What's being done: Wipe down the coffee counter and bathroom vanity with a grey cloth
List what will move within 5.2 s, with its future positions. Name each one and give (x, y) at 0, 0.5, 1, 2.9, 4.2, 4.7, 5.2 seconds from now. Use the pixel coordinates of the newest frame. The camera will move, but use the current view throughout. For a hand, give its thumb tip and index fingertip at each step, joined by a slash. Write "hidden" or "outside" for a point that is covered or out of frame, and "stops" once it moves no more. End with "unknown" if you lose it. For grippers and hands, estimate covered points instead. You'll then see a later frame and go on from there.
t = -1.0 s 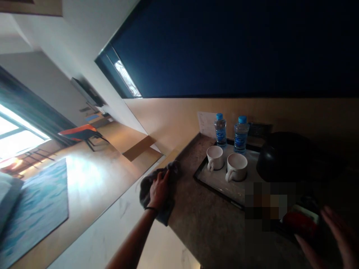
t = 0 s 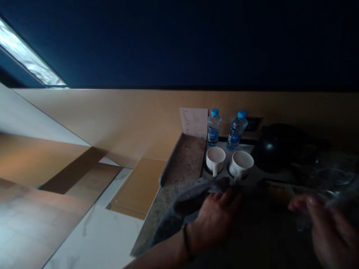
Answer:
grey cloth: (188, 205) (185, 190) (158, 168) (175, 160) (168, 164) (203, 129) (174, 150)
water bottle with blue cap: (213, 128) (213, 128) (213, 128) (213, 128) (228, 137) (230, 139) (225, 134)
water bottle with blue cap: (237, 130) (237, 130) (237, 130) (232, 131) (240, 141) (236, 139) (232, 138)
clear plastic sheet: (328, 187) (261, 191) (216, 189) hidden hidden hidden hidden
left hand: (232, 216)/(240, 200) (210, 195)/(215, 195) (177, 165)/(178, 154) (195, 151)/(196, 144) (185, 175)/(193, 166) (229, 138)/(233, 137) (188, 147)/(190, 149)
right hand: (305, 203)/(294, 207) (282, 219)/(274, 213) (230, 195)/(222, 188) (232, 117)/(234, 110) (225, 125)/(230, 112) (234, 133)/(236, 124) (229, 125)/(234, 119)

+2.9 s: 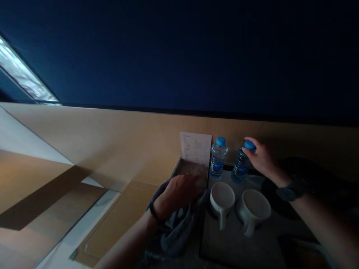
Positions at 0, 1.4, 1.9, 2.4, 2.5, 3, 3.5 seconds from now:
grey cloth: (177, 220) (165, 212) (211, 163) (175, 195) (166, 215) (165, 206) (165, 206)
water bottle with blue cap: (218, 158) (240, 173) (244, 178) (238, 170) (226, 166) (222, 159) (218, 156)
water bottle with blue cap: (242, 161) (257, 180) (251, 177) (246, 175) (245, 174) (240, 165) (238, 162)
left hand: (200, 189)/(201, 178) (185, 222)/(196, 207) (239, 169)/(243, 168) (190, 182)/(193, 183) (184, 193)/(184, 186) (231, 164)/(224, 146) (225, 160)/(214, 142)
right hand: (243, 147)/(244, 139) (239, 161)/(243, 144) (252, 172)/(254, 162) (244, 161)/(249, 154) (230, 156)/(235, 150) (230, 142)/(234, 140) (235, 135)/(235, 136)

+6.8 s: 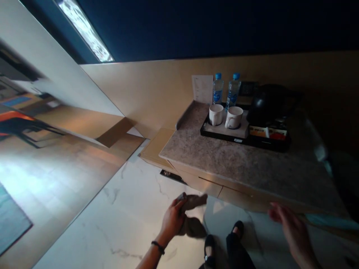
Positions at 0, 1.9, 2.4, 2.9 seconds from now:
grey cloth: (192, 214) hidden (206, 207) (206, 205)
wooden drawer: (236, 193) (244, 219) (234, 185) (234, 185)
right hand: (279, 207)/(274, 204) (251, 231)/(246, 235) (234, 204)/(232, 194) (232, 198)/(228, 186)

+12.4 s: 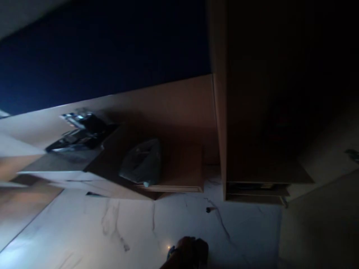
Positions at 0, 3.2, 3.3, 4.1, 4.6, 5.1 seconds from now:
grey cloth: hidden (70, 166) (70, 166) (70, 166) (73, 166) (83, 206)
black smartphone: hidden hidden hidden (92, 151) (95, 153) (71, 161)

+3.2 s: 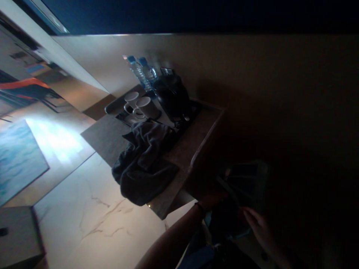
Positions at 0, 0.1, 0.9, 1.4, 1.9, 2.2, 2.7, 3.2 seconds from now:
grey cloth: (145, 161) (145, 161) (145, 161) (148, 162) (155, 221) outside outside outside
black smartphone: hidden hidden (213, 197) (216, 202) (174, 213) (74, 258) outside outside
right hand: (244, 211)/(238, 211) (238, 211)/(229, 213) (226, 186)/(205, 187) (225, 189)/(207, 188) (176, 200)/(168, 196) (61, 249)/(81, 236) outside outside

